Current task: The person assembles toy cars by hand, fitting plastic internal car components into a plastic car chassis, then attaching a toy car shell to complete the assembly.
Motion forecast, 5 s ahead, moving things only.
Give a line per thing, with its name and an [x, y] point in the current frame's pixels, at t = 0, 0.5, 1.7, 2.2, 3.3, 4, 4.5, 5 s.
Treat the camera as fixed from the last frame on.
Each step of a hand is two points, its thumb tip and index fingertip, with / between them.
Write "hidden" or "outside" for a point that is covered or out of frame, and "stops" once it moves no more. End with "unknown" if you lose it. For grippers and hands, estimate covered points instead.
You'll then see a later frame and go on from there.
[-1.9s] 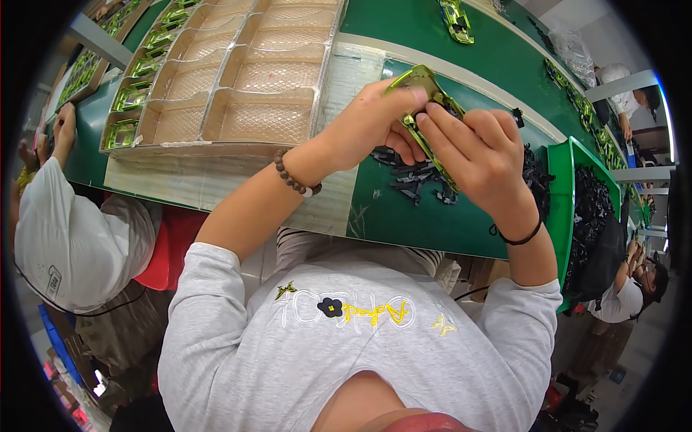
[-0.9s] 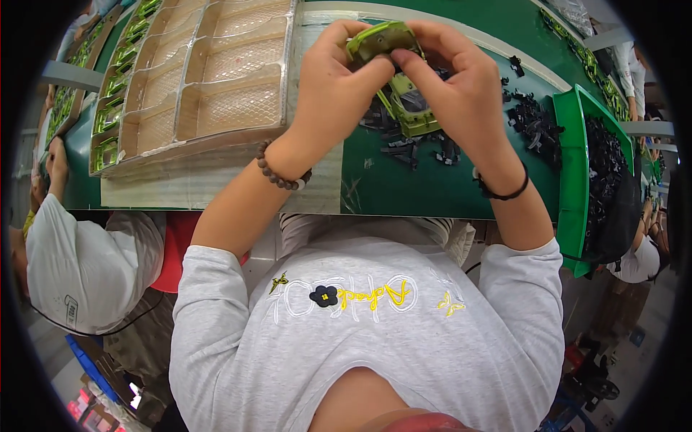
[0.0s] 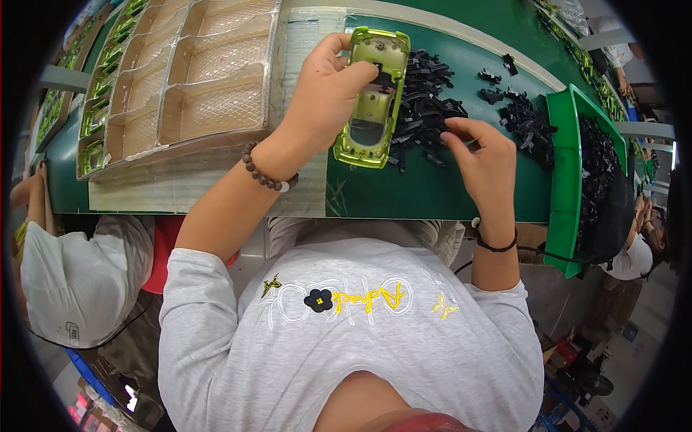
green toy car shell: [372, 97] [328, 112] outside outside stops
green toy car shell: hidden hidden outside hidden [396, 68] [394, 71] [400, 75] [404, 74]
small black plastic strip: [444, 130] [366, 37] hidden hidden hidden hidden hidden hidden
black plastic interior piece: hidden hidden hidden hidden [478, 123] [485, 125] [412, 65] [401, 53]
left hand: [377, 66]/[375, 47] [382, 73]/[378, 55] outside unknown
right hand: [447, 135]/[451, 120] [397, 54]/[380, 39] outside [530, 86]/[529, 82] [485, 132]/[485, 111] [492, 140]/[494, 126] [425, 97]/[418, 77] [417, 91]/[410, 67]

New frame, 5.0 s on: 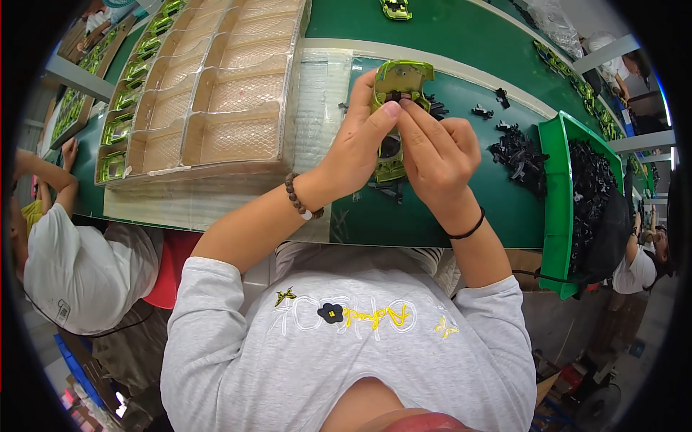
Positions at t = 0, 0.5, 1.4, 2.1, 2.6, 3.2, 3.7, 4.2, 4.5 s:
green toy car shell: [398, 117] [391, 123] [381, 130] [387, 138] [391, 152] [393, 167] [385, 159] [370, 6] outside
black plastic interior piece: [396, 97] [391, 101] [377, 109] [396, 123] hidden hidden hidden hidden hidden
small black plastic strip: hidden hidden hidden [447, 109] [390, 90] [405, 106] hidden hidden hidden
left hand: [393, 101]/[399, 73] [384, 105]/[385, 84] [376, 104]/[377, 86] [389, 111]/[388, 96] [403, 122]/[402, 112] [410, 121]/[407, 121] [403, 116]/[393, 114] [264, 132]/[247, 127] [267, 180]/[260, 163]
right hand: [410, 131]/[403, 110] [403, 132]/[396, 113] [393, 101]/[391, 87] [456, 119]/[451, 103] [419, 104]/[401, 86] [417, 119]/[406, 105] [413, 116]/[403, 100] [403, 6]/[406, 5] [399, 12]/[396, 14]

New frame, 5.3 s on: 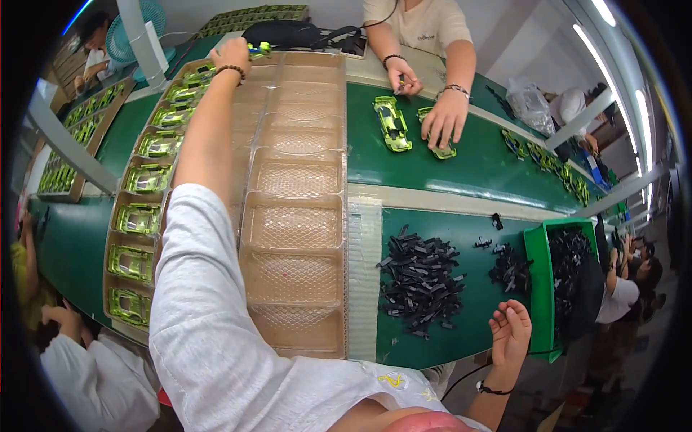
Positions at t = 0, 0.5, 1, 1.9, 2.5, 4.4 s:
green toy car shell: [255, 50] [411, 219] [529, 390] [474, 327] [463, 328] [467, 342]
black plastic interior piece: hidden hidden hidden [490, 216] [427, 283] [434, 283]
left hand: [240, 59]/[237, 46] [360, 183]/[360, 158] [462, 345]/[468, 292] [418, 266]/[435, 246] [423, 275]/[424, 242] [429, 282]/[424, 260]
right hand: [511, 307]/[510, 300] [467, 296]/[448, 287] [448, 325]/[446, 304] [496, 218]/[491, 210] [435, 296]/[434, 292] [444, 296]/[457, 287]

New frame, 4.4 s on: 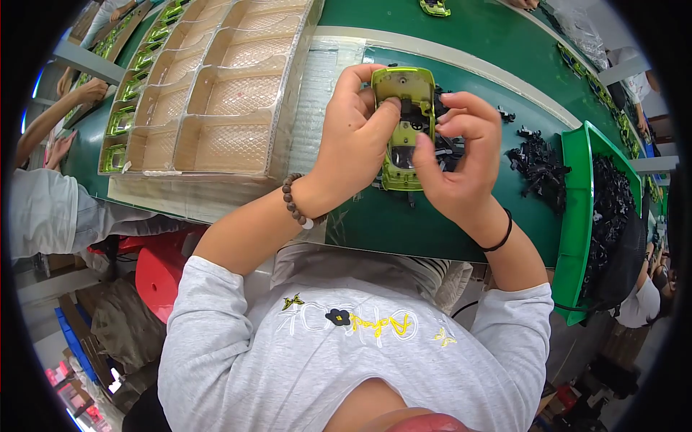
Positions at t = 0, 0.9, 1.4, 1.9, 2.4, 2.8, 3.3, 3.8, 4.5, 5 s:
green toy car shell: [405, 127] [407, 128] [411, 130] [418, 142] [411, 144] [355, 109] [387, 126] [404, 137] [410, 152] [403, 182]
black plastic interior piece: [412, 110] [412, 111] [415, 110] [419, 122] [411, 120] [402, 112] [391, 104] [404, 112] [414, 131] hidden
left hand: [401, 103]/[397, 78] [400, 103]/[390, 73] [405, 105]/[394, 78] [412, 119]/[414, 92] [406, 115]/[409, 87] [339, 70]/[381, 69] [353, 65]/[407, 83] [370, 80]/[412, 85] [389, 90]/[417, 112] [413, 136]/[407, 137]
right hand: [427, 132]/[438, 110] [410, 126]/[428, 81] [417, 123]/[428, 84] [425, 117]/[417, 100] [424, 114]/[416, 97] [465, 102]/[463, 90] [437, 110]/[436, 92] [437, 107]/[422, 83] [440, 112]/[427, 91] [444, 124]/[418, 108]

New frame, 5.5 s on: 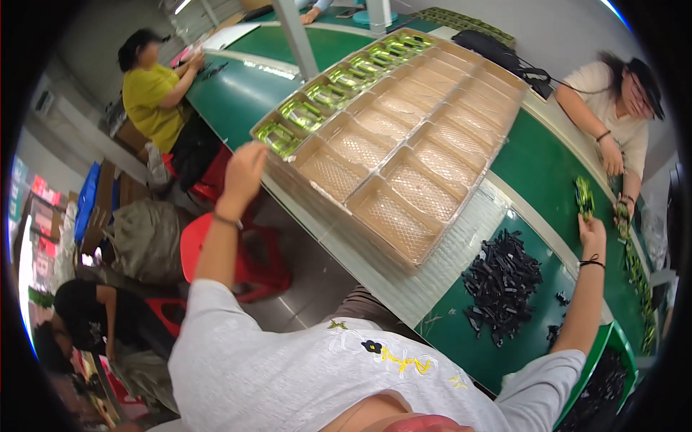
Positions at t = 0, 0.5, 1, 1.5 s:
green toy car shell: [277, 138] [262, 127] [540, 268] [514, 261]
left hand: [262, 154]/[266, 147] [252, 131]/[243, 108] [537, 275]/[547, 251] [513, 229]/[531, 232]
right hand: [587, 213]/[584, 212] [595, 219]/[589, 222] [568, 276]/[576, 263] [516, 296]/[519, 284]

